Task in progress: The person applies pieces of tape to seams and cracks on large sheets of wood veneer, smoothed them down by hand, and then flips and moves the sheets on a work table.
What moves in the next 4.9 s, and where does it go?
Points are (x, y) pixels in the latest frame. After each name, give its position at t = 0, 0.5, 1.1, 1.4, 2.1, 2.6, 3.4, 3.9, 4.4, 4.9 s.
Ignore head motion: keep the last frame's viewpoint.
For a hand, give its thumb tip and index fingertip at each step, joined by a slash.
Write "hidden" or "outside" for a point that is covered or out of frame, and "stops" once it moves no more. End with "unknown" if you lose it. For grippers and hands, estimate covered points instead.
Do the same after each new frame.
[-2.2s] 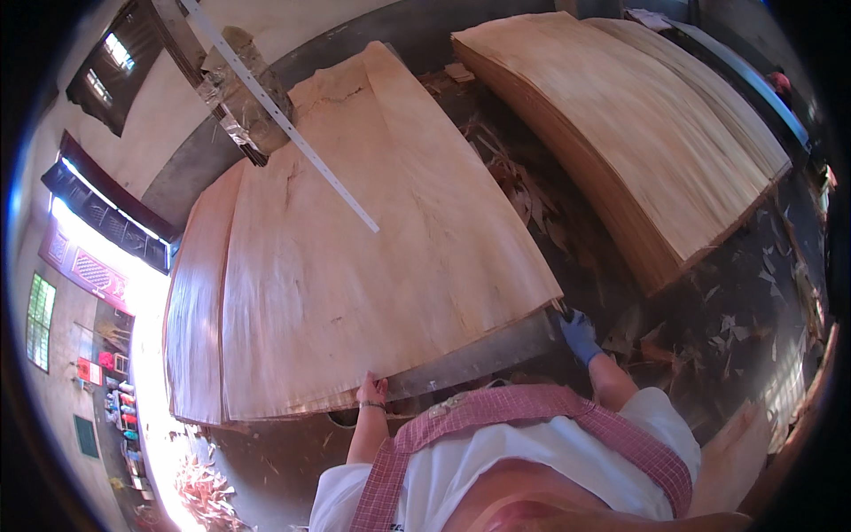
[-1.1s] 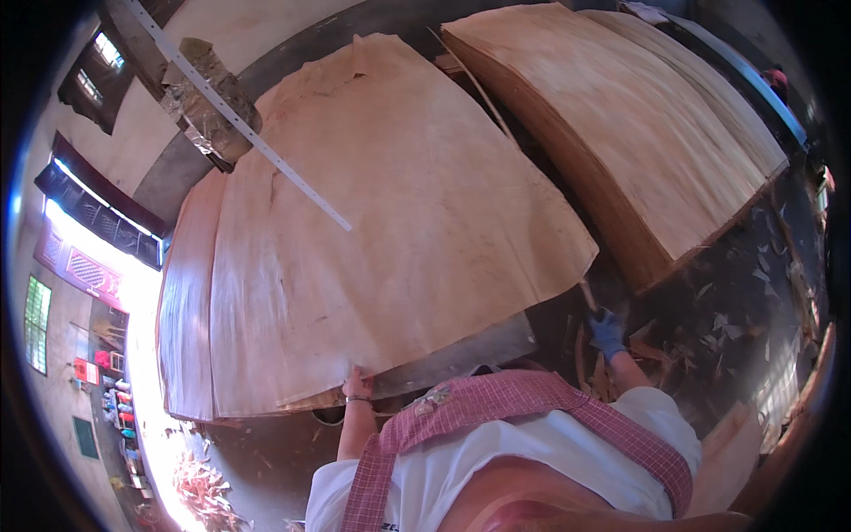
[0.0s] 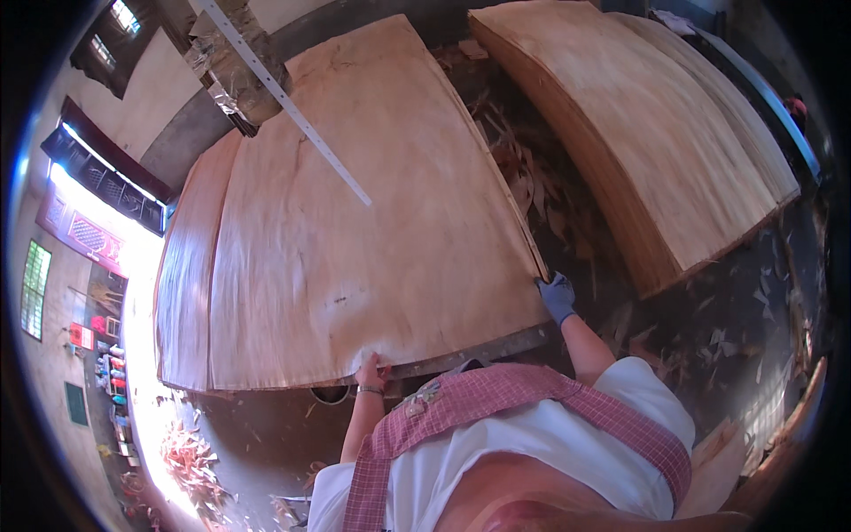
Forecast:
large pale wood veneer sheet: (366, 219) (356, 225) (337, 242) (328, 246) (341, 213) stops
thin bamboo stick: (497, 170) (499, 205) (361, 242) (314, 264) (248, 249) stops
utility knife: (547, 277) (541, 289) (454, 316) (400, 327) (453, 309) (407, 95) (324, 300) (346, 417) (441, 409) hidden
white perforated tape strip: (326, 152) (326, 152) (326, 152) (326, 152) (326, 152) (326, 152) (332, 368) (361, 431) (387, 386) hidden
left hand: (374, 353)/(373, 356) (374, 353)/(373, 355) (379, 353)/(384, 356) (375, 367)/(387, 370) (331, 211)/(317, 201) (392, 198)/(400, 199) (247, 267)/(283, 232) (340, 427)/(340, 427) (355, 398)/(355, 399) (337, 389)/(334, 392)
right hand: (535, 279)/(551, 274) (522, 291)/(537, 290) (436, 325)/(450, 330) (385, 334)/(396, 337) (438, 314)/(442, 323) (391, 104)/(376, 102) (312, 309)/(303, 286) (353, 438)/(336, 407) (446, 404)/(439, 389) (366, 392)/(368, 385)

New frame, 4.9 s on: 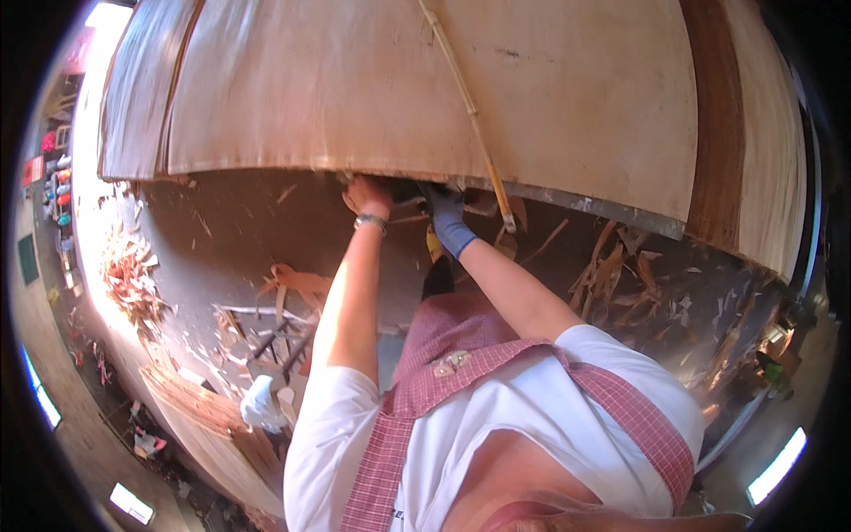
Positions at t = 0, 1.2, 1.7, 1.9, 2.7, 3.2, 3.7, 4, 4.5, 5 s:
utility knife: hidden (678, 283) (742, 210) (755, 146) outside hidden hidden hidden hidden hidden
white perforated tape strip: hidden (669, 262) (689, 136) (724, 117) outside hidden hidden hidden hidden hidden
left hand: (383, 176)/(373, 179) (677, 246)/(672, 243) (673, 42)/(668, 29) (724, 78)/(722, 70) unknown
right hand: (426, 191)/(428, 181) (677, 286)/(674, 281) (742, 210)/(739, 208) (756, 151)/(751, 140) unknown

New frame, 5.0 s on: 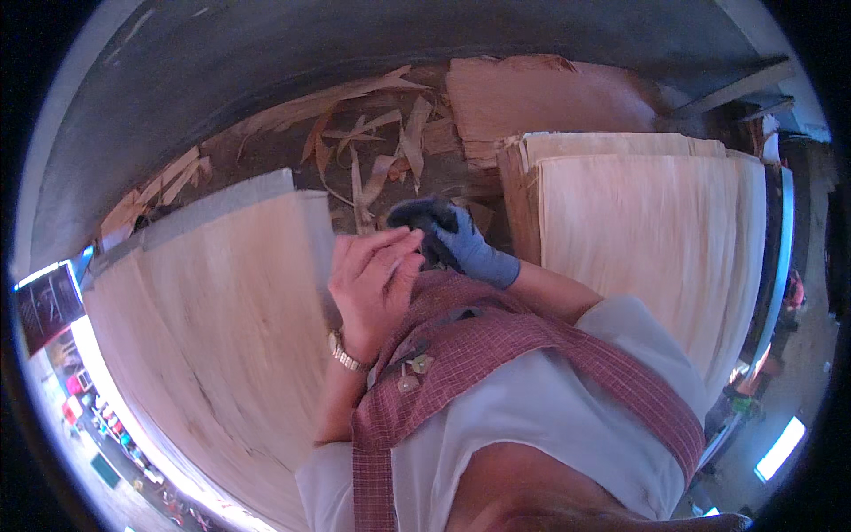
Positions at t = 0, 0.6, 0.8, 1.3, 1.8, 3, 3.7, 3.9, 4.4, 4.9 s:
utility knife: (423, 219) (463, 164) (469, 152) (482, 148) (482, 97) (320, 18) (93, 228) (150, 315) (314, 404) (359, 435)
white perforated tape strip: (406, 259) (412, 85) (419, 89) (426, 86) (404, 52) (439, 181) (323, 284) (322, 292) (366, 328) (404, 344)
small pinkish veneer sheet: (545, 96) (545, 96) (545, 96) (510, 108) (511, 74) (271, 30) (76, 233) (108, 297) (190, 346) (190, 346)
left hand: (415, 252)/(415, 233) (430, 72)/(427, 69) (432, 75)/(432, 75) (439, 69)/(440, 70) (382, 61)/(382, 43) (307, 153)/(290, 144) (308, 322)/(279, 327) (301, 320)/(276, 346) (362, 347)/(320, 363) (429, 393)/(393, 387)
right hand: (413, 230)/(400, 212) (457, 168)/(464, 166) (467, 153)/(475, 146) (470, 149)/(470, 143) (472, 103)/(479, 103) (310, 21)/(304, 15) (94, 249)/(93, 263) (157, 333)/(158, 342) (325, 421)/(341, 391) (381, 449)/(386, 443)

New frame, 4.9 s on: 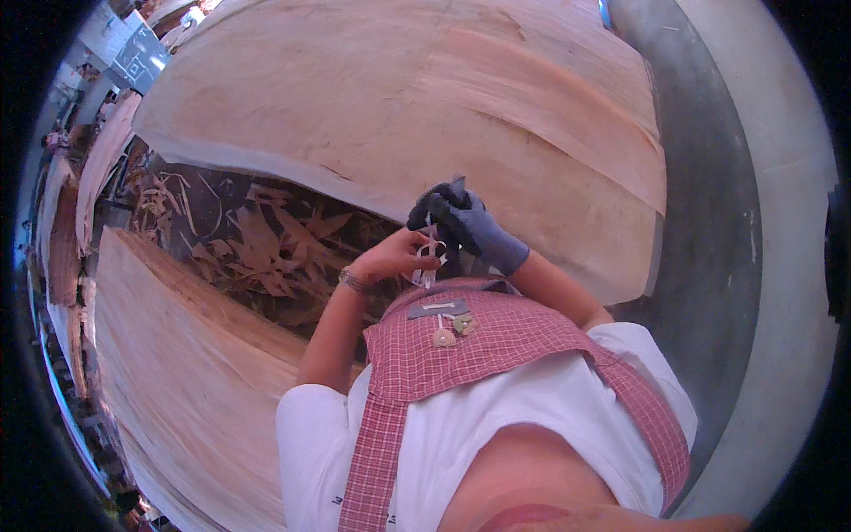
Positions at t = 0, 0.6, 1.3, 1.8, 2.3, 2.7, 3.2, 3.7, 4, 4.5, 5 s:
utility knife: (456, 196) (434, 167) (268, 286) (413, 159) (516, 123) (492, 126) (536, 172) (480, 122) (413, 93) (342, 81) (357, 120)
white perforated tape strip: (431, 249) (381, 251) (350, 287) (335, 245) stops
small pinkish veneer sheet: (545, 106) (545, 106) (545, 106) (545, 106) (547, 97) (514, 74) (465, 98) (448, 89) (437, 94) (430, 92) (435, 102)
left hand: (438, 264)/(438, 232) (319, 302)/(326, 304) (272, 223)/(277, 230) (291, 174)/(296, 176) (399, 145)/(405, 150) (432, 83)/(433, 92) (349, 112)/(350, 118) (330, 118)/(331, 127) (320, 114)/(310, 114) (332, 86)/(330, 75) (337, 91)/(332, 78)
right hand: (431, 200)/(422, 202) (407, 161)/(394, 167) (270, 305)/(260, 289) (406, 169)/(405, 158) (510, 124)/(510, 119) (474, 127)/(477, 120) (521, 172)/(513, 154) (473, 132)/(473, 115) (415, 101)/(414, 92) (343, 88)/(351, 80) (360, 130)/(361, 118)

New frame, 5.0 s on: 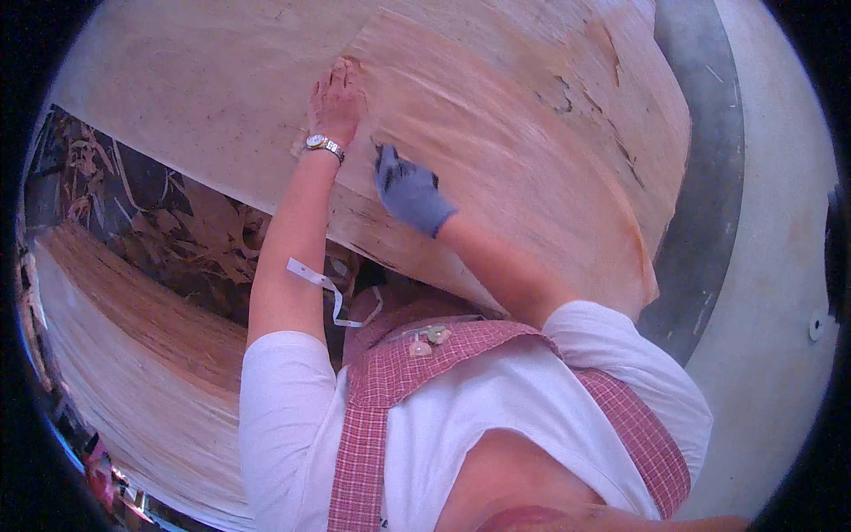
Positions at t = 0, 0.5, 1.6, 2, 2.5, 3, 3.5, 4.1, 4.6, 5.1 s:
utility knife: (382, 154) (431, 223) (397, 56) (520, 122) (504, 229) (512, 280) (609, 215) (543, 205) (476, 199) (487, 204)
small pinkish veneer sheet: (499, 166) (500, 171) (485, 150) (493, 168) (516, 201) (519, 213) (541, 212) (601, 138) (589, 142) (596, 135)
leaf-shaped veneer patch: hidden hidden hidden hidden hidden hidden (432, 158) (460, 177) (444, 176) (443, 168)
left hand: (352, 90)/(348, 64) (401, 122)/(380, 83) (419, 78)/(397, 40) (413, 102)/(410, 58) (444, 142)/(461, 100) (436, 142)/(453, 98) (437, 135)/(438, 82) (465, 126)/(454, 91) (376, 112)/(349, 79) outside
right hand: (386, 175)/(387, 150) (450, 239)/(442, 218) (407, 65)/(402, 60) (522, 133)/(523, 122) (505, 245)/(515, 227) (513, 285)/(518, 271) (608, 222)/(611, 216) (668, 103)/(680, 93) (485, 205)/(487, 183) (490, 210)/(493, 190)

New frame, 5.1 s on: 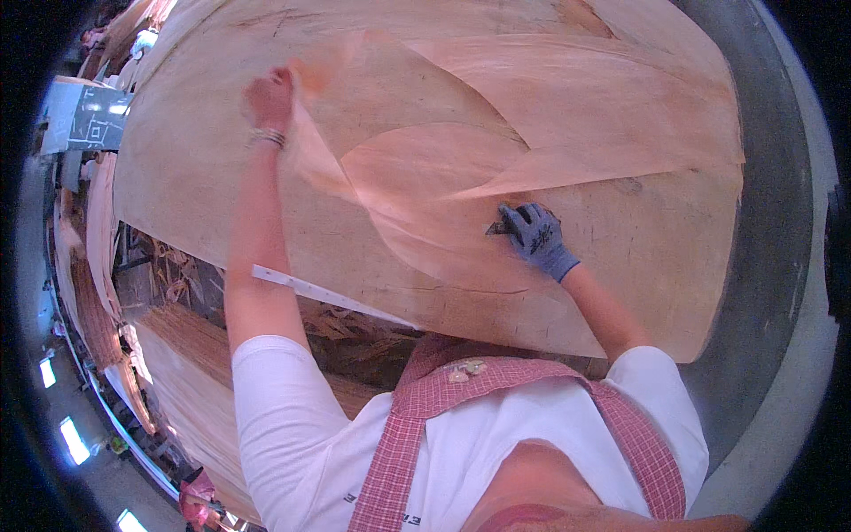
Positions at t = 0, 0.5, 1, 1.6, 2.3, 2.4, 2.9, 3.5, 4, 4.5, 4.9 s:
utility knife: (500, 227) (489, 221) (350, 306) (486, 344) (473, 298) (470, 297) (471, 297) (571, 278) (596, 216) (555, 176) (512, 128)
white perforated tape strip: (332, 298) (332, 298) (362, 364) (432, 350) (439, 316) (442, 315) (450, 321) (550, 327) (601, 298) (568, 269) (544, 224)
small pinkish veneer sheet: (558, 106) (592, 128) stops
leaf-shaped veneer patch: (439, 206) (442, 222) (456, 231) (464, 232) (462, 229) (460, 231) (442, 206) stops
left hand: (269, 82)/(261, 95) (367, 182)/(373, 162) (371, 175)/(374, 168) (397, 190)/(380, 160) (390, 184)/(382, 160) (381, 185)/(376, 161) (443, 325)/(447, 296) (488, 305)/(504, 277) (533, 283)/(547, 252) (535, 214)/(537, 176) (482, 185)/(478, 168)
right hand: (506, 233)/(501, 210) (499, 225)/(498, 207) (353, 339)/(334, 320) (473, 364)/(465, 352) (458, 316)/(455, 317) (457, 314)/(455, 316) (458, 313)/(456, 316) (560, 286)/(556, 287) (583, 230)/(584, 215) (547, 192)/(555, 188) (487, 161)/(472, 140)

